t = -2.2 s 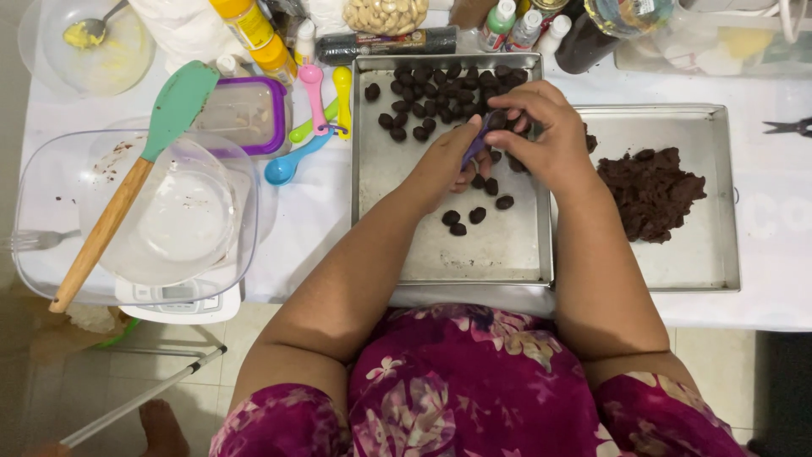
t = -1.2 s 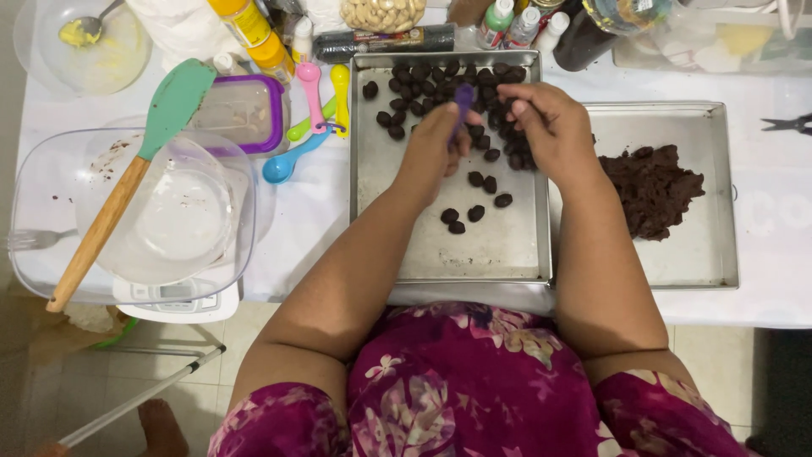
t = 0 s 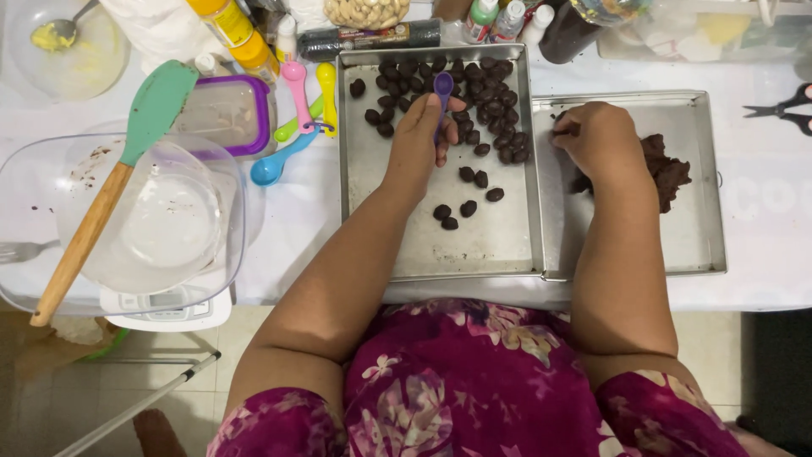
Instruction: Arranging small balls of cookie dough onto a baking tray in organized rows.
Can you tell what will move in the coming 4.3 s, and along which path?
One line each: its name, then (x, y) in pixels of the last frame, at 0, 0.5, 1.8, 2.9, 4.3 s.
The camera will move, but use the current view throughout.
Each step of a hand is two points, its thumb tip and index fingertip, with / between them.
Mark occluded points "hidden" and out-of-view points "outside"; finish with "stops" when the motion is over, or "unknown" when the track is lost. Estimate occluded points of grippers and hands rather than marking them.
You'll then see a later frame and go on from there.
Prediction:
small chocolate dough ball: (567, 131) (576, 111) (551, 119) (564, 122) (574, 117)
right hand: (559, 143)/(560, 133) (569, 118)/(566, 108) (540, 123)/(535, 118) (557, 133)/(556, 123) (574, 113)/(572, 106)

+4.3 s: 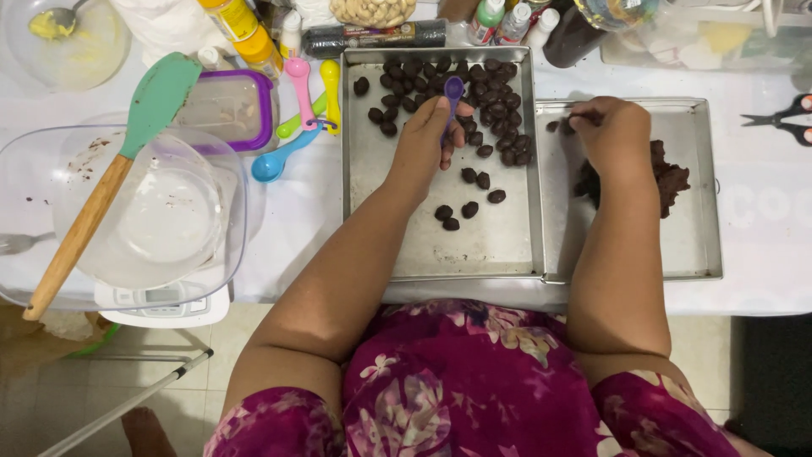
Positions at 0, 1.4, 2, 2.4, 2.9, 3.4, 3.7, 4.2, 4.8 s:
purple measuring spoon: (453, 100) (471, 114) (478, 128) (474, 140) (472, 139) (478, 133) (477, 131) (467, 133) (478, 130)
small chocolate dough ball: (577, 121) (619, 117) (489, 121) (487, 118) (484, 115) stops
left hand: (442, 101)/(469, 112) (464, 113)/(491, 118) (473, 125)/(485, 128) (473, 119)/(487, 124) (478, 113)/(487, 117) (476, 112)/(483, 115) (476, 115)/(486, 119) (466, 102)/(479, 111) (482, 115)/(488, 114)
right hand: (575, 117)/(574, 110) (615, 123)/(619, 112) (487, 130)/(491, 106) (480, 119)/(475, 112) (486, 123)/(487, 105) (493, 115)/(497, 96) (483, 115)/(479, 111) (579, 111)/(577, 107) (488, 116)/(490, 107)

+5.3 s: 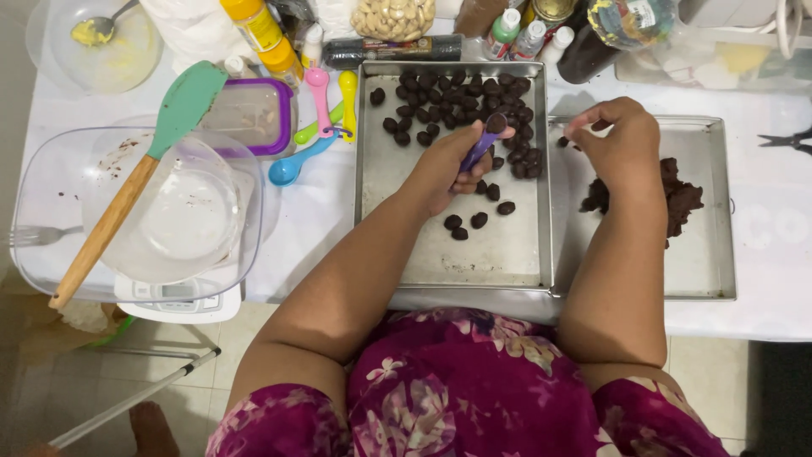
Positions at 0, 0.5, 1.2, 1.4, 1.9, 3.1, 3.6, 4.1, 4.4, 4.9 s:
purple measuring spoon: (482, 145) (491, 143) (486, 147) (487, 148) (481, 151) (451, 110) (455, 110) (458, 110) (454, 108) (419, 98)
small chocolate dough lump: hidden hidden hidden hidden hidden hidden hidden (607, 181) (613, 166) (592, 169)
left hand: (480, 118)/(496, 131) (491, 137)/(504, 137) (485, 132)/(501, 132) (490, 127)/(503, 132) (482, 116)/(496, 153) (440, 99)/(468, 103) (445, 100)/(474, 106) (449, 101)/(476, 107) (444, 99)/(472, 104) (411, 97)/(435, 92)
right hand: (575, 131)/(576, 126) (497, 130)/(500, 118) (518, 111)/(508, 98) (499, 126)/(506, 114) (485, 144)/(494, 118) (477, 173)/(470, 173) (619, 146)/(609, 136) (610, 194)/(608, 173) (613, 172)/(612, 167) (586, 180)/(584, 156)

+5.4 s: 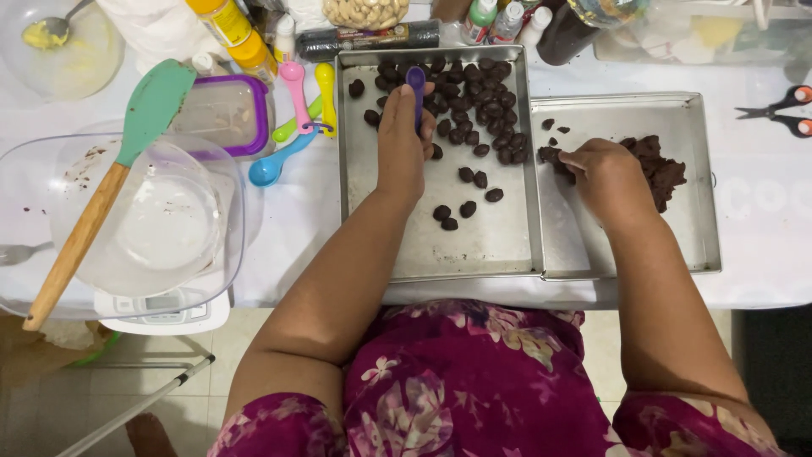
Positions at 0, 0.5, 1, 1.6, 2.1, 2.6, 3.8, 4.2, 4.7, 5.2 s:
purple measuring spoon: (416, 93) (419, 94) (419, 95) (433, 100) (436, 105) (466, 137) (460, 144) stops
small chocolate dough lump: (589, 144) (604, 136) (572, 149) (605, 142) (615, 132) (497, 124) (474, 119) (474, 120) (471, 117) (475, 122)
left hand: (403, 86)/(433, 90) (408, 89)/(435, 90) (409, 90)/(435, 92) (424, 94)/(449, 99) (427, 97)/(453, 104) (463, 117)/(472, 132) (462, 114)/(475, 117) (466, 119)/(479, 125) (461, 111)/(477, 117) (468, 114)/(480, 119)
right hand: (572, 164)/(560, 155) (591, 147)/(589, 128) (588, 150)/(566, 140) (615, 144)/(602, 137) (634, 133)/(613, 129) (492, 143)/(497, 103) (477, 122)/(478, 113) (472, 130)/(477, 102) (527, 94)/(518, 95) (472, 126)/(477, 103)

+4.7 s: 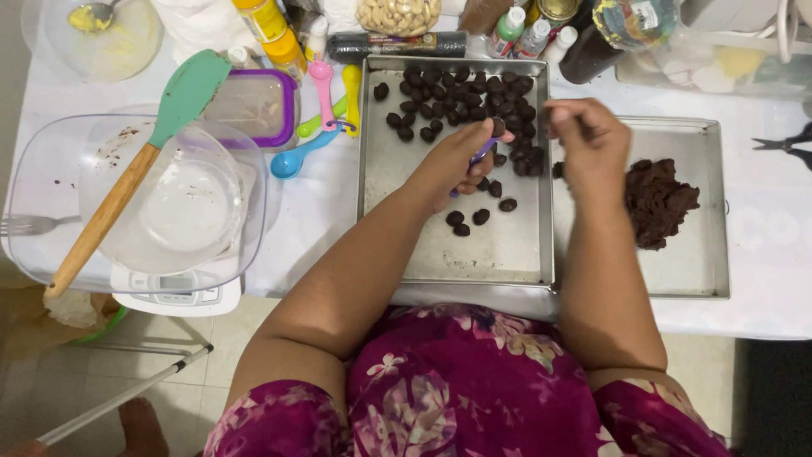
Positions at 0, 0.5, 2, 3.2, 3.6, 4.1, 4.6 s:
purple measuring spoon: (483, 150) (487, 154) (486, 152) (491, 151) (494, 147) (464, 122) (465, 121)
small chocolate dough lump: (497, 127) (502, 132) (501, 133) (505, 131) (518, 126) hidden hidden
left hand: (489, 120)/(503, 128) (496, 124)/(505, 130) (489, 118)/(506, 147) (492, 114)/(502, 162) (491, 115)/(501, 158) (456, 98)/(486, 115) (456, 98)/(485, 115)
right hand: (554, 108)/(546, 109) (499, 136)/(506, 114) (489, 140)/(499, 118) (508, 126)/(506, 117) (523, 123)/(515, 111) (615, 127)/(604, 117) (561, 174)/(561, 137)

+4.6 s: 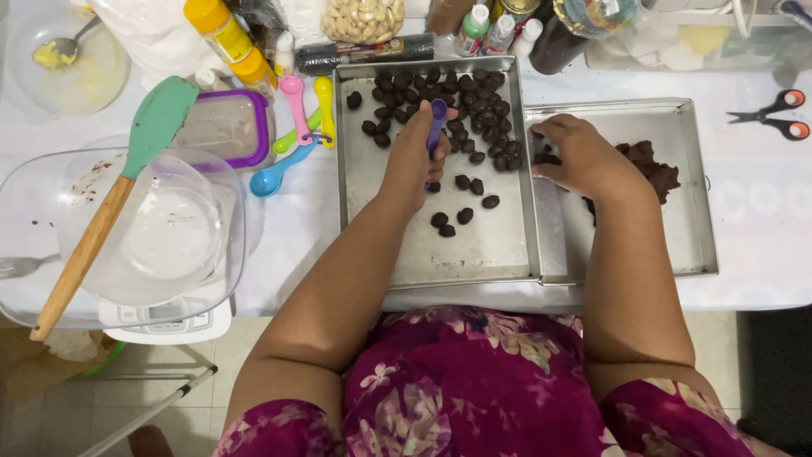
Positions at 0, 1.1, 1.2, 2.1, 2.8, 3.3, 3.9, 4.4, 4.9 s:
purple measuring spoon: (436, 123) (436, 124) (436, 123) (443, 132) (454, 146) (454, 145) (452, 142) (460, 147) (462, 147)
chocolate dough piece: (546, 159) (548, 144) (548, 144) (547, 136) (464, 127) (471, 123) (463, 121) (466, 123) (472, 126)
left hand: (424, 101)/(456, 115) (425, 101)/(458, 115) (424, 102)/(457, 114) (432, 104)/(464, 126) (453, 112)/(470, 131) (455, 114)/(473, 129) (447, 103)/(476, 128) (462, 119)/(477, 123) (463, 116)/(477, 121)
right hand: (538, 166)/(535, 129) (544, 158)/(537, 138) (543, 147)/(538, 141) (543, 134)/(539, 128) (463, 134)/(459, 120) (463, 129)/(463, 108) (542, 98)/(541, 98) (466, 129)/(469, 118) (477, 119)/(479, 111)

